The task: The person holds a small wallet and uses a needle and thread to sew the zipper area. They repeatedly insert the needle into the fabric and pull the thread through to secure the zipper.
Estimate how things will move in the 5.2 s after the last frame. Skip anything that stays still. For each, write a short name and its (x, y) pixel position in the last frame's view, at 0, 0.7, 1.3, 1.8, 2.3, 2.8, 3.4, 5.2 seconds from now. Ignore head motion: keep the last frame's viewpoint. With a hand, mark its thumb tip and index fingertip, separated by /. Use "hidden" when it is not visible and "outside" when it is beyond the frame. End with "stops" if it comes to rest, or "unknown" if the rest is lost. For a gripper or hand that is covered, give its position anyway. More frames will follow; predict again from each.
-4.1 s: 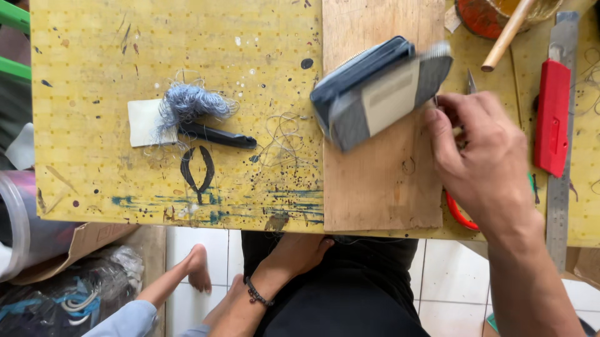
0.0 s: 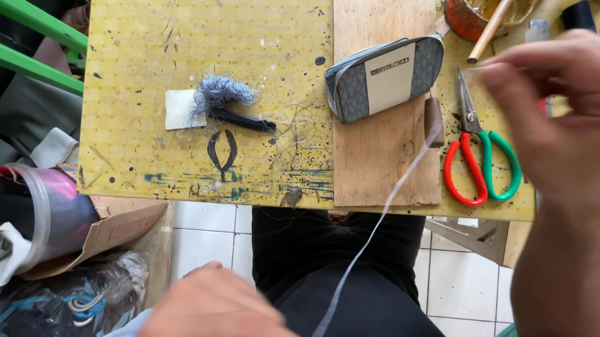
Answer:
needle with pale thread: (472, 69) hidden hidden hidden hidden (504, 142) (561, 152) (456, 233)
left hand: (213, 289)/(229, 287) (247, 155)/(259, 159) (254, 198)/(274, 196) (415, 285)/(431, 247) (336, 214)/(315, 132) (259, 107)/(254, 74) (165, 67)/(171, 69) (443, 288)/(453, 221)
right hand: (487, 73)/(493, 68) (493, 334)/(509, 319) unknown

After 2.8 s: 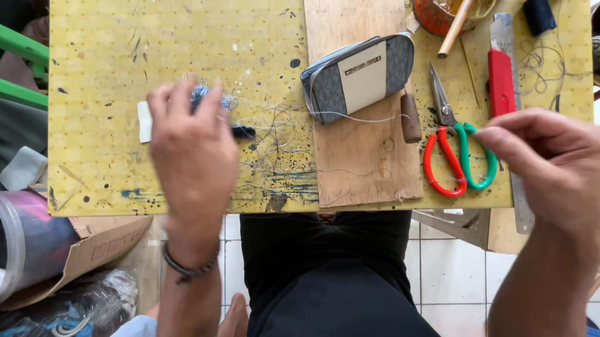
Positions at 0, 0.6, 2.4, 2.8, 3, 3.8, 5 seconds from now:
needle with pale thread: (473, 131) (528, 137) (432, 226) hidden hidden hidden hidden
left hand: (229, 112)/(219, 79) (125, 77)/(131, 79) (420, 284)/(425, 217) (212, 209)/(224, 207) (262, 258)/(272, 253) (293, 326)/(325, 322) (212, 232)/(207, 231)
right hand: (475, 139)/(477, 135) (551, 143)/(539, 142) (457, 259)/(444, 247) (489, 186)/(490, 187) (396, 252)/(379, 226) (278, 161)/(262, 158) (197, 150)/(167, 110)

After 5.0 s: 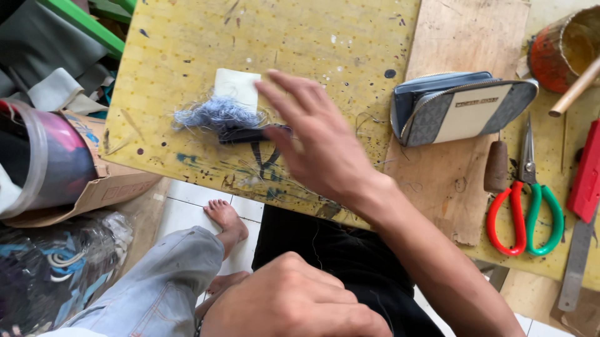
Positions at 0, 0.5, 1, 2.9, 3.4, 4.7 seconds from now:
grey and cream zip wallet: (461, 109) (461, 109) (461, 109) (464, 103) (476, 111) (434, 162)
wooden-handled awl: (496, 166) (496, 166) (496, 166) (496, 166) (513, 168) hidden
needle with pale thread: hidden hidden (445, 234) hidden hidden (497, 173)
left hand: (227, 208)/(221, 204) outside/(390, 336) (458, 232)/(454, 229) (502, 83)/(487, 90) (486, 141)/(492, 127) (463, 198)/(488, 174)
right hand: (272, 139)/(258, 91) (344, 220)/(310, 200) (460, 253)/(447, 234) unknown

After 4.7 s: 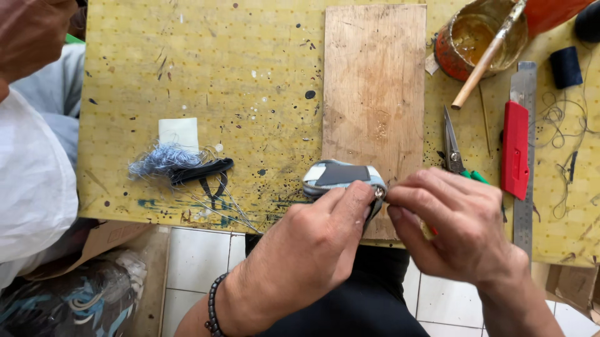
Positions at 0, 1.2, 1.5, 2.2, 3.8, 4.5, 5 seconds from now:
grey and cream zip wallet: (343, 187) (354, 167) (341, 148) (325, 169) (333, 165) (333, 169) (363, 160)
wooden-handled awl: hidden hidden hidden hidden hidden (408, 201) (423, 175)
needle with pale thread: (385, 195) (402, 205) (396, 198) (445, 209) (448, 195) (343, 208) (177, 210)
left hand: (358, 221)/(375, 198) (369, 215)/(385, 200) (362, 208)/(374, 183) (350, 205)/(349, 194) (353, 192)/(351, 186) (329, 218)/(336, 221) (131, 242)/(128, 246)
right hand: (395, 204)/(392, 204) (404, 211)/(408, 209) (401, 201)/(405, 203) (447, 212)/(457, 212) (451, 202)/(449, 204) (361, 198)/(376, 170) (389, 170)/(400, 149)

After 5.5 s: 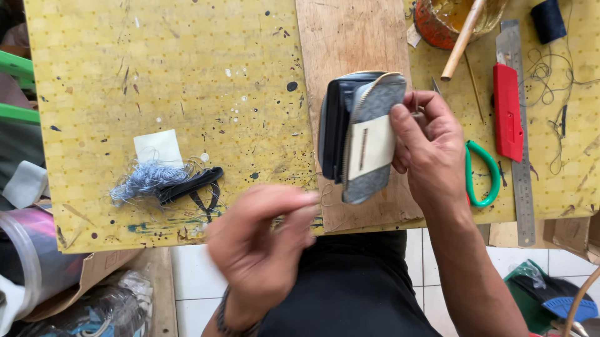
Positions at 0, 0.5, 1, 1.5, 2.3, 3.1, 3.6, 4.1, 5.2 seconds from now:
grey and cream zip wallet: (363, 136) (351, 124) stops
wooden-handled awl: (440, 161) (459, 171) hidden hidden hidden hidden hidden (468, 269) (414, 156)
red and green scissors: (464, 148) (451, 141) (445, 178) (417, 246) (410, 236) (435, 146) (430, 143) stops
needle with pale thread: (278, 204) (382, 172) (360, 171) (369, 166) (358, 171) (323, 130) (356, 196) hidden hidden
left hand: (312, 214)/(307, 210) (380, 183)/(383, 175) (355, 176)/(366, 118) (362, 181)/(378, 109) (354, 192)/(365, 103) (329, 150)/(324, 111) (351, 213)/(352, 204) (353, 239)/(359, 184) (329, 50)/(321, 58)
right hand: (397, 113)/(400, 114) (437, 158)/(444, 149) (454, 214)/(450, 193) (438, 283)/(403, 257) (423, 265)/(404, 248) (423, 182)/(451, 164) (395, 215)/(411, 181) (404, 254)/(413, 214) (387, 147)/(394, 123)

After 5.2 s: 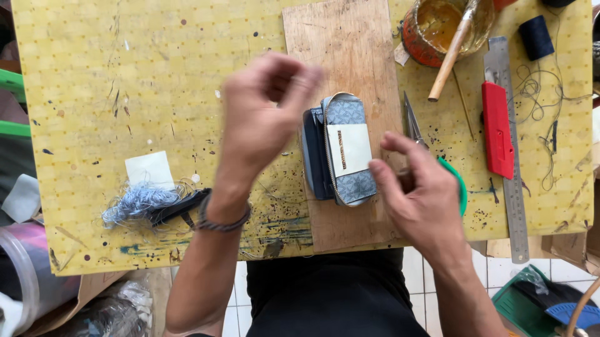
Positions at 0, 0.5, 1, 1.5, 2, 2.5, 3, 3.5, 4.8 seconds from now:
grey and cream zip wallet: (340, 150) (338, 216) (354, 200) (349, 190) (338, 178) (355, 195) (348, 203) (348, 203) (347, 196)
wooden-handled awl: (405, 178) (403, 235) (412, 231) (411, 231) (405, 221) (446, 251) (441, 232) hidden hidden
needle with pale thread: hidden hidden hidden (384, 203) (366, 186) (389, 207) (392, 208) (389, 206) (382, 187)
left hand: (316, 80)/(309, 86) (331, 242)/(352, 208) (374, 219)/(376, 208) (369, 198)/(367, 191) (355, 188)/(351, 181) (380, 217)/(377, 211) (381, 237)/(376, 218) (359, 224)/(373, 207) (377, 228)/(371, 203)
right hand: (378, 169)/(385, 144) (351, 233)/(390, 185) (372, 224)/(389, 179) (386, 231)/(386, 203) (380, 216)/(376, 192) (405, 235)/(398, 213) (404, 222)/(399, 221) (401, 216)/(399, 215) (391, 191)/(391, 193)

